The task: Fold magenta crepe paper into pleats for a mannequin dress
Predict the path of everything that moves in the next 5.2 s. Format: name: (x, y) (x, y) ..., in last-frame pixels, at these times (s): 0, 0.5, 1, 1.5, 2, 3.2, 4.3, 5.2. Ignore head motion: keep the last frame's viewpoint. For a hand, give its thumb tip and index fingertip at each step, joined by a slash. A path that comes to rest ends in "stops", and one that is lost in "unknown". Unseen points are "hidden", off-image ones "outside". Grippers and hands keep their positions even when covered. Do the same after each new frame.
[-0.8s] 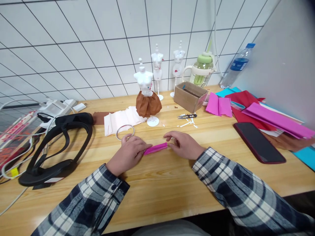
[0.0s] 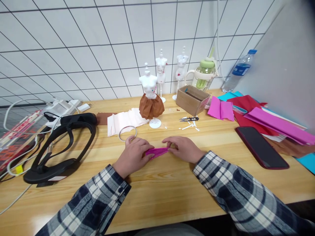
pleated magenta crepe paper: (157, 153) (156, 151) (153, 153) (153, 153) (153, 153) (153, 148) (155, 145) (155, 145)
thin white tape roll: (128, 134) (128, 134) (132, 135) (138, 133) (153, 155) (140, 135) (147, 146) (147, 145)
left hand: (153, 153)/(155, 149) (147, 145)/(147, 140) (132, 142)/(132, 142) (137, 141)/(140, 137) (131, 152)/(146, 151) (137, 139)/(140, 133) (151, 157)/(156, 153) (151, 156)/(152, 142)
right hand: (170, 149)/(163, 143) (172, 144)/(166, 136) (179, 133)/(175, 126) (186, 134)/(181, 135) (181, 136)/(181, 124) (169, 144)/(156, 132) (156, 152)/(155, 144) (153, 153)/(153, 150)

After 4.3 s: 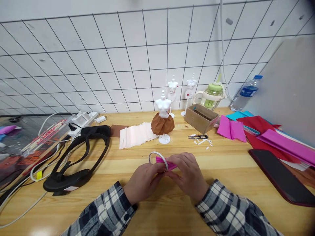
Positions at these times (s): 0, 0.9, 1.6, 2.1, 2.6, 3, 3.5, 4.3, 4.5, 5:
pleated magenta crepe paper: (166, 163) (166, 163) (166, 163) (167, 162) (168, 157) (170, 150) (170, 153) stops
thin white tape roll: (158, 162) (158, 161) (158, 161) (135, 146) (139, 147) stops
left hand: (162, 174)/(166, 170) (162, 174)/(163, 158) (163, 171)/(164, 172) (141, 152)/(141, 151) (149, 155)/(151, 151) (164, 158)/(167, 154) (169, 166)/(170, 166) (165, 165)/(170, 165) (166, 168)/(170, 167) (164, 165)/(165, 167)
right hand: (168, 170)/(167, 162) (165, 170)/(165, 167) (166, 168)/(165, 170) (178, 157)/(177, 139) (180, 158)/(178, 139) (177, 159)/(176, 160) (171, 164)/(171, 165) (174, 165)/(171, 164) (173, 167)/(171, 167) (170, 170)/(165, 168)

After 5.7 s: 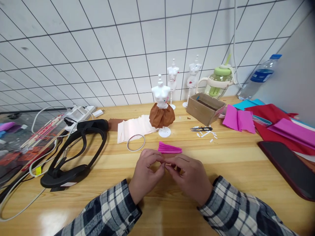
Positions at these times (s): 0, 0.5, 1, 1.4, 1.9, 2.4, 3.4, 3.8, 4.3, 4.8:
left hand: (163, 163)/(164, 165) (163, 164)/(163, 167) (164, 166)/(166, 169) (164, 164)/(164, 167) (166, 165)/(168, 167) (169, 166)/(167, 168) (158, 160)/(160, 166) (155, 170)/(160, 166) (161, 164)/(164, 167) (163, 163)/(164, 168)
right hand: (169, 166)/(164, 164) (169, 168)/(164, 164) (171, 166)/(166, 166) (171, 167)/(167, 166) (172, 164)/(170, 166) (171, 165)/(170, 167) (168, 169)/(159, 162) (168, 168)/(161, 161) (169, 166)/(165, 164) (171, 160)/(174, 161)

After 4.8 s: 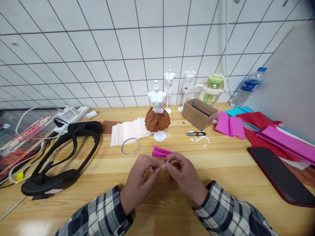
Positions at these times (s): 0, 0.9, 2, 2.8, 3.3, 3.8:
left hand: (157, 168)/(157, 173) (156, 168)/(158, 170) (155, 164)/(158, 167) (156, 165)/(159, 165) (157, 169)/(161, 168) (160, 172)/(167, 162)
right hand: (165, 166)/(168, 166) (206, 109)/(205, 106) (160, 165)/(159, 161) (166, 159)/(163, 159) (164, 168)/(160, 168) (172, 153)/(171, 155)

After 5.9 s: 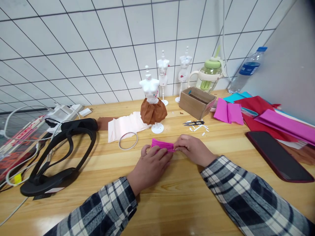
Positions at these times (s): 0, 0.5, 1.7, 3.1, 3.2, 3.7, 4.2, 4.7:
pleated magenta crepe paper: (163, 145) (163, 146) (164, 145) (163, 145) (164, 149) (164, 152) (162, 152) (162, 151)
left hand: (168, 163)/(172, 154) (170, 163)/(172, 155) (170, 163)/(173, 153) (166, 160)/(173, 153) (166, 157)/(170, 148) (164, 152)/(164, 150) (168, 155)/(166, 149) (166, 154)/(165, 153)
right hand: (177, 147)/(173, 149) (177, 148)/(173, 150) (179, 148)/(175, 149) (175, 151)/(171, 139) (175, 151)/(171, 141) (175, 150)/(171, 145) (173, 151)/(172, 150) (183, 153)/(170, 140)

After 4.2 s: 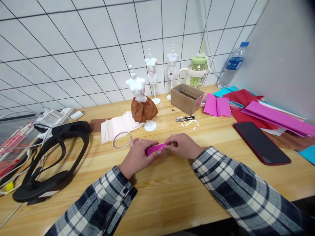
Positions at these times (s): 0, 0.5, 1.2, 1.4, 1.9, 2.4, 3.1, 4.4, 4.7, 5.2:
pleated magenta crepe paper: (156, 149) (155, 148) (157, 148) (154, 148) (155, 149) (156, 149) (159, 150) (146, 141) (146, 141) (146, 149)
left hand: (160, 151)/(159, 145) (158, 150)/(158, 149) (157, 148)/(155, 154) (153, 147)/(154, 138) (156, 150)/(156, 147) (153, 150)/(154, 150) (152, 150)/(156, 150) (142, 140)/(140, 140) (146, 144)/(141, 133) (146, 146)/(145, 137)
right hand: (165, 147)/(164, 147) (175, 148)/(161, 136) (168, 143)/(164, 140) (170, 143)/(166, 138) (164, 148)/(161, 145) (166, 147)/(165, 148) (168, 148)/(167, 149) (151, 136)/(148, 133) (149, 136)/(149, 137) (149, 142)/(149, 143)

